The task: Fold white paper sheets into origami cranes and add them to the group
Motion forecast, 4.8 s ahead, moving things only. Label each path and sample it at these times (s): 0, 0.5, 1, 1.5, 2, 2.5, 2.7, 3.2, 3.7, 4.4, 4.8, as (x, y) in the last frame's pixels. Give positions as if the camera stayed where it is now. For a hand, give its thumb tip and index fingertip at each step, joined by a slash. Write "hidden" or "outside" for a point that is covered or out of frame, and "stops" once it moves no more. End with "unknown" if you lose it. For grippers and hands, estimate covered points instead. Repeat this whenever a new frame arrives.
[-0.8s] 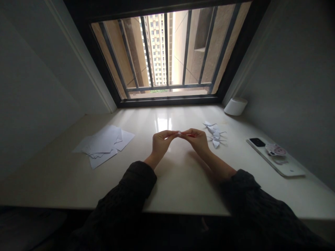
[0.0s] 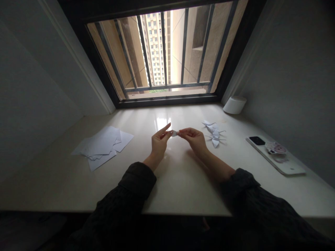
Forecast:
left hand: (174, 132)/(170, 124) (181, 138)/(180, 138) (180, 139)/(179, 141) (180, 139)/(179, 141) (178, 137)/(178, 138) (178, 136)/(177, 138) (176, 134)/(175, 136) (178, 134)/(177, 136) (180, 136)/(179, 136) (178, 137)/(177, 138) (177, 137)/(177, 139)

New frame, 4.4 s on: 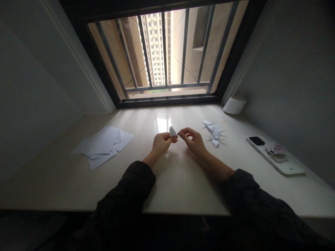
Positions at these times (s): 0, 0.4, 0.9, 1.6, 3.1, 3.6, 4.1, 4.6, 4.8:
right hand: (180, 133)/(180, 135) (182, 132)/(179, 128) (182, 134)/(180, 132) (181, 132)/(180, 129) (182, 132)/(181, 131) (181, 133)/(181, 136) stops

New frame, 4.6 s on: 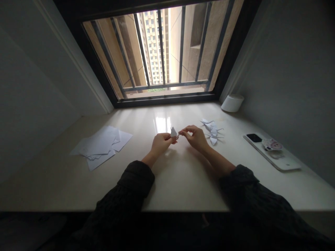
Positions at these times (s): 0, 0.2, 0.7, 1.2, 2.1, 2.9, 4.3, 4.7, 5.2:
left hand: (179, 137)/(177, 140) (179, 136)/(178, 138) (179, 138)/(177, 141) (173, 132)/(173, 132) (174, 132)/(174, 131) (172, 132)/(171, 133) (170, 131)/(170, 131) (169, 130)/(169, 131) (175, 133)/(174, 132)
right hand: (179, 132)/(180, 135) (180, 131)/(180, 134) (176, 135)/(176, 136) (176, 136)/(176, 137) (175, 138)/(176, 138) (175, 138)/(176, 138) (174, 136)/(176, 137) (174, 135)/(176, 136) (176, 133)/(176, 135)

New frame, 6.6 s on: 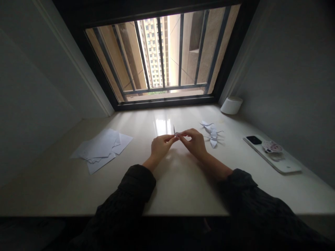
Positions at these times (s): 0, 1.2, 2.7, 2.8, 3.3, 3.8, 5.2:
white origami crane: (176, 135) (175, 138) (176, 134) (175, 135) (174, 138) (174, 135) (180, 142)
left hand: (177, 138)/(176, 137) (176, 136)/(176, 143) (171, 131)/(172, 141) (171, 132)/(172, 141) (170, 132)/(173, 134) (171, 133)/(172, 134) (180, 142)/(181, 137)
right hand: (179, 135)/(179, 136) (178, 136)/(178, 144) (182, 130)/(182, 140) (181, 130)/(181, 140) (178, 134)/(180, 142) (180, 135)/(178, 125) (181, 137)/(177, 135)

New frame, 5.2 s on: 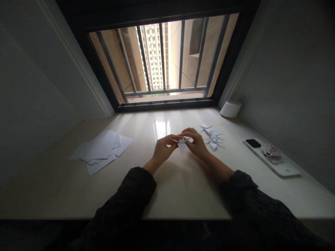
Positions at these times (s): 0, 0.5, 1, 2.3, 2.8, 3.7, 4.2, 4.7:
white origami crane: (181, 144) (181, 143) (181, 142) (175, 137) (174, 137) (171, 134) (175, 139) (179, 141)
left hand: (181, 143)/(182, 139) (180, 143)/(183, 138) (178, 143)/(182, 137) (173, 139)/(174, 136) (170, 138)/(173, 133) (167, 136)/(170, 130) (172, 139)/(175, 132) (176, 142)/(177, 132)
right hand: (182, 139)/(178, 137) (184, 139)/(183, 144) (183, 140)/(183, 145) (175, 140)/(175, 143) (174, 144)/(175, 146) (175, 143)/(176, 143) (182, 136)/(182, 134) (185, 137)/(186, 137)

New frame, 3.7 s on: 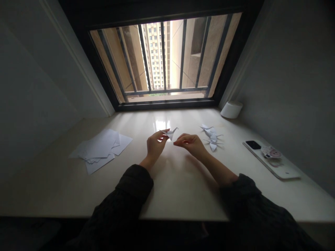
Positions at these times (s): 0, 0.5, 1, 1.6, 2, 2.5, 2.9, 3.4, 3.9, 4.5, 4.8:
white origami crane: (171, 135) (175, 140) (179, 142) (217, 148) (217, 155) stops
white paper folded into a triangle: hidden hidden hidden hidden hidden hidden hidden hidden (100, 151) (99, 149) (142, 129)
left hand: (167, 136)/(169, 131) (172, 140)/(174, 133) (175, 142)/(177, 133) (178, 146)/(179, 138) (179, 146)/(180, 140) (172, 137)/(173, 135) (142, 132)/(141, 127) (120, 142)/(109, 140) (121, 141)/(116, 142) (114, 143)/(104, 140) (145, 128)/(141, 125)
right hand: (175, 144)/(175, 144) (182, 137)/(181, 135) (185, 138)/(185, 138) (225, 146)/(226, 145) (223, 149)/(224, 146) (191, 132)/(189, 133) (172, 145)/(169, 143) (169, 149)/(166, 145) (168, 150)/(165, 147) (168, 151)/(164, 148) (167, 147)/(165, 144)

